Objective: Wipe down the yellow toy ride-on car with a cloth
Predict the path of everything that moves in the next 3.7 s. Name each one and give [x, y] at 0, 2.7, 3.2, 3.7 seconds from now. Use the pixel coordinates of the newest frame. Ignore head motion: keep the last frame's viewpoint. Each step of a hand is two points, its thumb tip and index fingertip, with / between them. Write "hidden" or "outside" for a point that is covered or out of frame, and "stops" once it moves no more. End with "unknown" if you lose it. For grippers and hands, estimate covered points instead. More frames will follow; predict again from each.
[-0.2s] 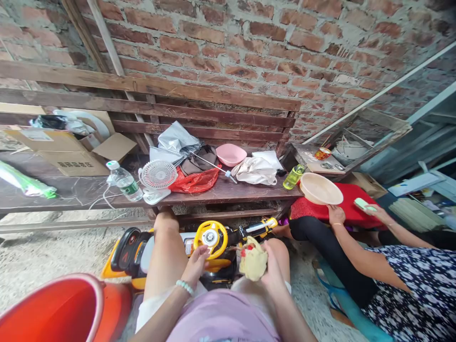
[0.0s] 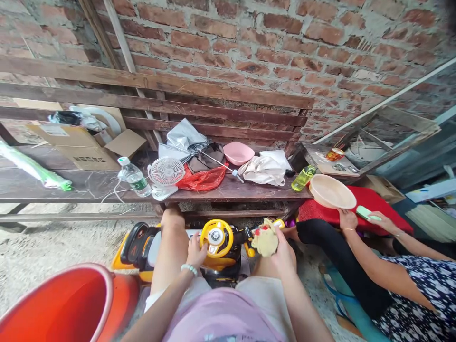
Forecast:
pale yellow cloth: [265, 239] [238, 220] [204, 235] [227, 247]
right hand: [270, 228]/[263, 225] [238, 218]/[236, 209] [203, 240]/[195, 239] [225, 250]/[226, 238]

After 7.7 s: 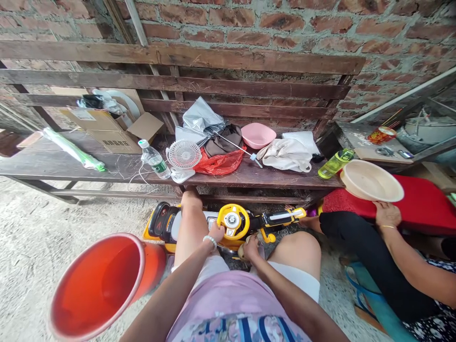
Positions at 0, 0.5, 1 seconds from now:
pale yellow cloth: [243, 250] [254, 246] [230, 200]
right hand: [243, 244]/[247, 233] [253, 238]/[249, 230] [234, 205]/[233, 202]

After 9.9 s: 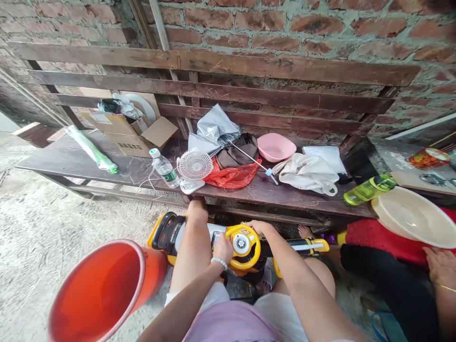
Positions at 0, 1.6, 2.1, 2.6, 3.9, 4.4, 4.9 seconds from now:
pale yellow cloth: [248, 226] [240, 239] [228, 269] [233, 232] [237, 265] [247, 233] [245, 269]
right hand: [241, 225]/[243, 227] [246, 252]/[241, 241] [236, 270]/[226, 258] [242, 233]/[237, 226] [247, 282]/[241, 277] [253, 240]/[250, 226] [249, 280]/[246, 263]

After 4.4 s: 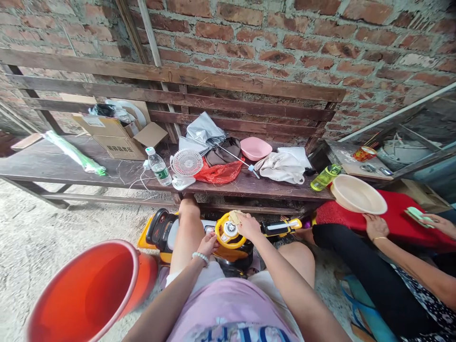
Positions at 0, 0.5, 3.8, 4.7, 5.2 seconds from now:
pale yellow cloth: [236, 219] [236, 249] [275, 245] [284, 238] [288, 239]
right hand: [241, 223]/[238, 213] [240, 256]/[236, 244] [276, 241]/[274, 230] [287, 231]/[286, 226] unknown

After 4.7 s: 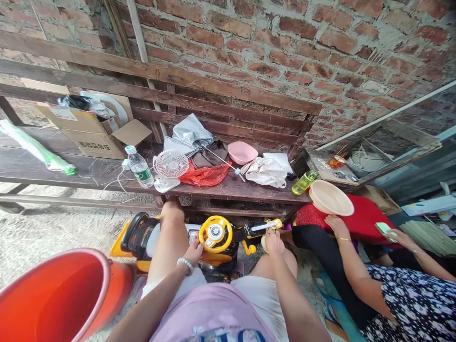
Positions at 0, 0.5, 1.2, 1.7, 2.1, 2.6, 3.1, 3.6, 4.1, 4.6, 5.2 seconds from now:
pale yellow cloth: [266, 240] [271, 242] [277, 243] [262, 239] [253, 239] [252, 240] [241, 242] [238, 221] [240, 229] [230, 201] [231, 226]

